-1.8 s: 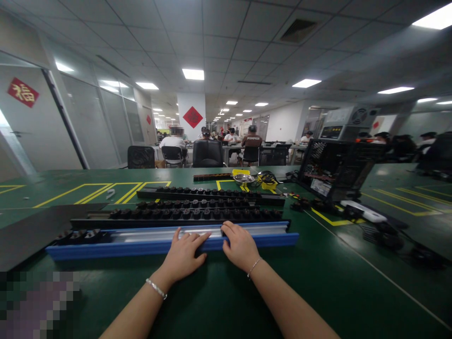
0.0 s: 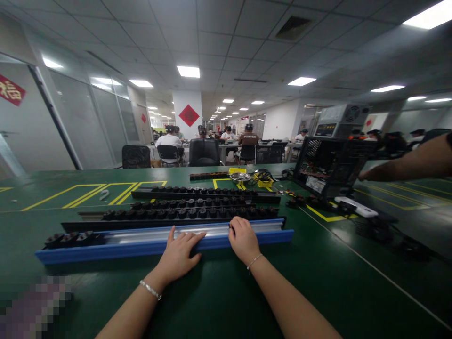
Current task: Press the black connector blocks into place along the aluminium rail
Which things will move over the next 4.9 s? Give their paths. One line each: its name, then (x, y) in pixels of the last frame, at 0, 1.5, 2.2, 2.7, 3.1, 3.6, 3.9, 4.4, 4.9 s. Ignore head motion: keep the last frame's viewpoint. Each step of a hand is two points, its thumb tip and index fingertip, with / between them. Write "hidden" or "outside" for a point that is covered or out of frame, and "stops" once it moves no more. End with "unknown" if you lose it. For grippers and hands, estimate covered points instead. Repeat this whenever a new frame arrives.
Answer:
black connector block: (231, 226) (236, 225) (241, 224) (242, 224) (245, 224) (252, 223) (253, 223) stops
right hand: (233, 229)/(229, 229) (239, 229)/(236, 228) (243, 229)/(241, 228) (245, 228)/(240, 225) (248, 228)/(243, 225) (256, 227)/(251, 224) (257, 226)/(252, 224) stops

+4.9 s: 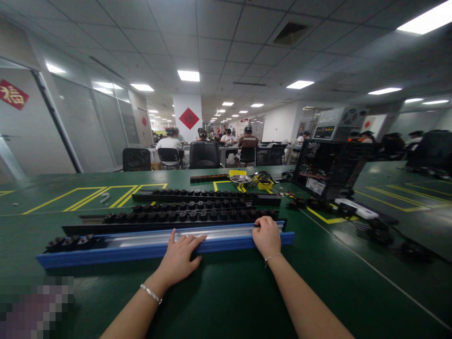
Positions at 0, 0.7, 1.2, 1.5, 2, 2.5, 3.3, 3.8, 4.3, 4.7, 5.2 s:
black connector block: (256, 225) (264, 225) (267, 224) (268, 224) (270, 226) (274, 226) (280, 225) (283, 225) (288, 224) stops
right hand: (260, 228)/(255, 226) (264, 227)/(264, 221) (266, 227)/(266, 223) (267, 226)/(267, 222) (268, 228)/(269, 223) (272, 227)/(272, 222) (277, 227)/(277, 221) (279, 226)/(280, 221) (284, 225)/(285, 219) (286, 226)/(288, 219) (287, 225)/(289, 219)

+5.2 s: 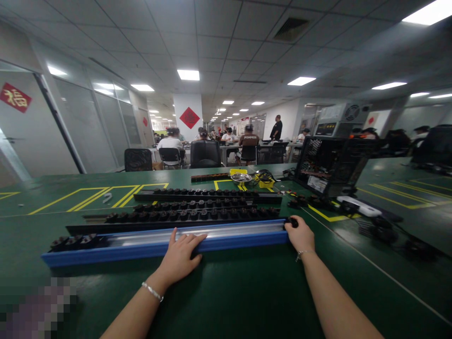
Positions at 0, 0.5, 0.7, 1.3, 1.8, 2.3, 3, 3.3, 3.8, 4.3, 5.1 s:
black connector block: (293, 222) (298, 224) (305, 225) hidden hidden (311, 226) stops
black connector block: (100, 241) (100, 241) (100, 241) (100, 241) (100, 241) (107, 240) (110, 241) (122, 238) (131, 234) (134, 233) (145, 231)
blue-edged aluminium rail: (172, 240) (173, 240) (172, 240) (178, 242) (178, 242) (173, 241) (174, 241) (182, 238) (183, 234) stops
left hand: (198, 255)/(207, 236) (198, 255)/(206, 236) (198, 255)/(207, 236) (167, 230)/(163, 220) (120, 236)/(102, 236) (116, 237)/(106, 236) (117, 237)/(111, 238) (128, 233)/(123, 233) (135, 230)/(131, 230) (138, 231)/(133, 228) (143, 230)/(144, 228)
right hand: (288, 223)/(290, 218) (292, 224)/(294, 221) (299, 225)/(301, 221) (306, 220)/(315, 218) (303, 218)/(311, 206) (279, 225)/(273, 218) (284, 226)/(278, 218) (289, 225)/(285, 217) (289, 220)/(288, 214) (292, 220)/(290, 216) (290, 221)/(289, 217)

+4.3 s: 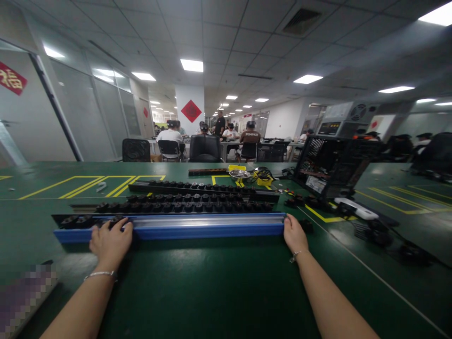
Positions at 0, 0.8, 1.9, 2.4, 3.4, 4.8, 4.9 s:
black connector block: (121, 223) (132, 222) (152, 222) (158, 221) (166, 221) (178, 220) (179, 220)
left hand: (129, 222)/(126, 219) (135, 221)/(136, 219) (155, 223)/(155, 220) (159, 224)/(160, 220) (168, 227)/(169, 220) (176, 232)/(181, 221) (176, 232)/(181, 221)
right hand: (288, 219)/(287, 215) (286, 220)/(285, 216) (287, 220)/(284, 217) (287, 220)/(284, 217) (287, 219)/(286, 215) (279, 217)/(278, 209) (269, 219)/(267, 209)

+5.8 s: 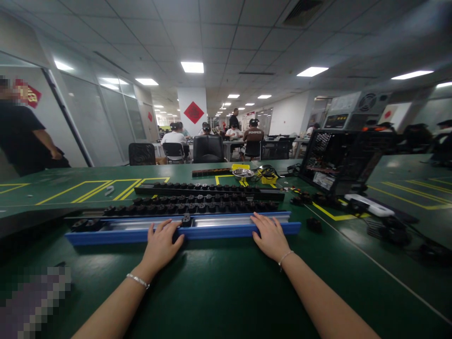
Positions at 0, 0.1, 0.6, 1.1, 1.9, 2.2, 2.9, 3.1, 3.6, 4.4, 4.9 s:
black connector block: (186, 220) (188, 220) (196, 221) (200, 220) (203, 220) (204, 220) (210, 221) (211, 220) (216, 220) (224, 220) (228, 219)
left hand: (181, 235)/(181, 224) (182, 236)/(182, 224) (188, 236)/(190, 224) (190, 236)/(193, 223) stops
right hand: (255, 232)/(250, 218) (255, 232)/(250, 218) (233, 239)/(226, 223) (215, 239)/(208, 223) (216, 238)/(206, 224) (217, 238)/(208, 225) (223, 235)/(214, 225) (223, 234)/(214, 226) (226, 233)/(218, 226) (235, 233)/(229, 228) (238, 231)/(233, 229)

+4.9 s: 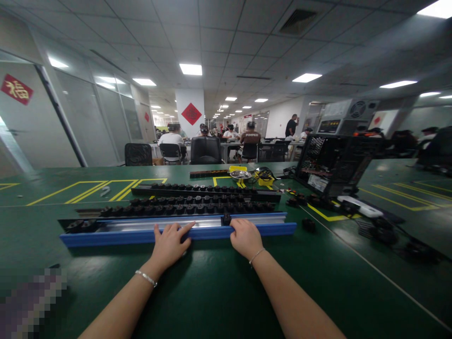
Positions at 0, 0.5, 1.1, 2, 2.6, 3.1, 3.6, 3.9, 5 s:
black connector block: (226, 219) (229, 220) (233, 220) (240, 219) (247, 219) (249, 219) (249, 218) (250, 219) (262, 217)
right hand: (236, 232)/(231, 230) (238, 230)/(234, 229) (242, 226)/(238, 228) (249, 222)/(246, 227) (256, 222)/(253, 226) (246, 219)/(248, 214) (246, 220)/(247, 215) (247, 219)/(247, 215) (260, 218)/(260, 214)

